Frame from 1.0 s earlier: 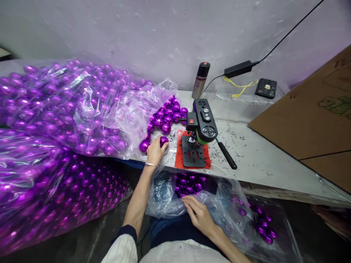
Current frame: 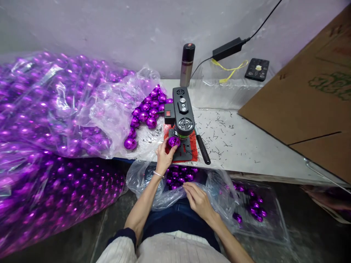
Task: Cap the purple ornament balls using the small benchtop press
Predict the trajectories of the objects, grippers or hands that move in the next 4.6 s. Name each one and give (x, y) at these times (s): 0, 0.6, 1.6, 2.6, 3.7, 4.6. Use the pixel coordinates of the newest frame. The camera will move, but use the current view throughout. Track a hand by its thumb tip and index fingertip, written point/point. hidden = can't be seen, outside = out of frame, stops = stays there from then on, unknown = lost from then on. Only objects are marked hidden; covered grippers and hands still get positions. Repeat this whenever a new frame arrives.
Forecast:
shiny purple ornament ball: (174, 142) (182, 145) (182, 144) (182, 145) hidden hidden
shiny purple ornament ball: (151, 123) (151, 123) (151, 123) (151, 123) (159, 130) (181, 145)
black-handled press lever: (203, 150) (203, 150) (200, 159) (205, 157) (203, 157) (202, 157)
left hand: (176, 145)/(170, 138) (185, 150)/(178, 139) (186, 151)/(180, 138) (185, 151)/(179, 138) (159, 130)/(156, 125) (186, 150)/(178, 138)
right hand: (188, 190)/(181, 187) (197, 185)/(190, 179) (196, 156)/(191, 160) (200, 150)/(193, 158) (196, 152)/(192, 159) (195, 152)/(191, 158)

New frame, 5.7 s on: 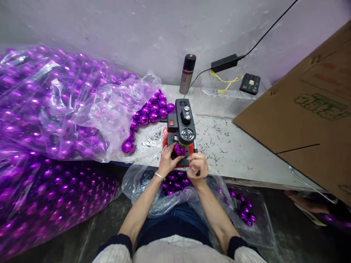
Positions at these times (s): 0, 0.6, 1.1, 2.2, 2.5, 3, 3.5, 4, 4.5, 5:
shiny purple ornament ball: (179, 150) (178, 158) hidden hidden hidden hidden hidden hidden hidden hidden
shiny purple ornament ball: (128, 147) (128, 147) (128, 147) (171, 148) (178, 149) (180, 150) (180, 151) (180, 151) (183, 179) hidden
black-handled press lever: (197, 166) (205, 162) (202, 162) (204, 163) (204, 163) (202, 164) (200, 166) (202, 166) stops
left hand: (184, 156)/(177, 143) (182, 162)/(176, 148) (175, 176)/(173, 162) (174, 151)/(168, 142) (183, 154)/(175, 142) (185, 155)/(177, 143) (185, 156)/(177, 143) (185, 155)/(178, 143) (181, 178)/(169, 151) (148, 126)/(147, 115)
right hand: (194, 165)/(189, 166) (202, 153)/(193, 161) (200, 156)/(192, 163) (198, 156)/(193, 164) (198, 156)/(193, 164) (197, 160)/(192, 165) (198, 165)/(191, 167) (200, 160)/(192, 166) (198, 158)/(193, 165) (197, 158)/(192, 166)

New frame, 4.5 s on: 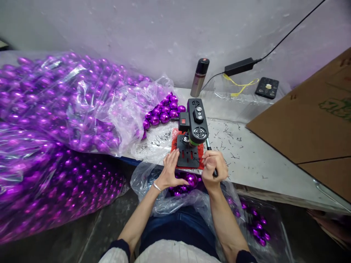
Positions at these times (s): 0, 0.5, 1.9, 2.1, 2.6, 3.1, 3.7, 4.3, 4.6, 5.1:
shiny purple ornament ball: (155, 121) (154, 119) (189, 150) (190, 150) (181, 151) (174, 152) (183, 149) (190, 150) stops
left hand: (189, 179)/(178, 151) (159, 125)/(158, 115) (193, 157)/(187, 143) (193, 157)/(187, 144) (184, 156)/(179, 144) (172, 153)/(173, 145) (186, 153)/(179, 142) (194, 158)/(188, 144) stops

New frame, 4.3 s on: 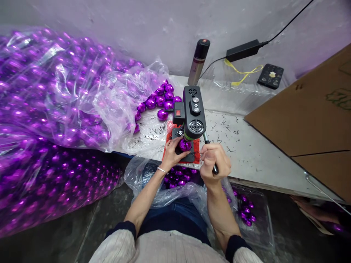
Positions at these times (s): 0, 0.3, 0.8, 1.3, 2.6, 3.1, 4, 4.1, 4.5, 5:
shiny purple ornament ball: (162, 115) (162, 115) (162, 115) (162, 115) (160, 115) (175, 143) (184, 145) stops
black-handled press lever: (212, 161) (210, 162) (206, 163) (204, 162) (209, 160) (218, 156) (210, 161) stops
left hand: (190, 152)/(184, 138) (189, 152)/(183, 138) (189, 152)/(183, 138) (189, 151)/(183, 138) (166, 116)/(162, 112) (180, 144)/(175, 136) (188, 151)/(182, 138) stops
right hand: (206, 152)/(199, 159) (203, 156)/(198, 162) (202, 161)/(195, 163) (201, 162)/(194, 163) (204, 153)/(198, 162) (213, 143)/(204, 155) (204, 155)/(197, 160) (202, 158)/(195, 162) (202, 162)/(195, 163) (207, 156)/(198, 162)

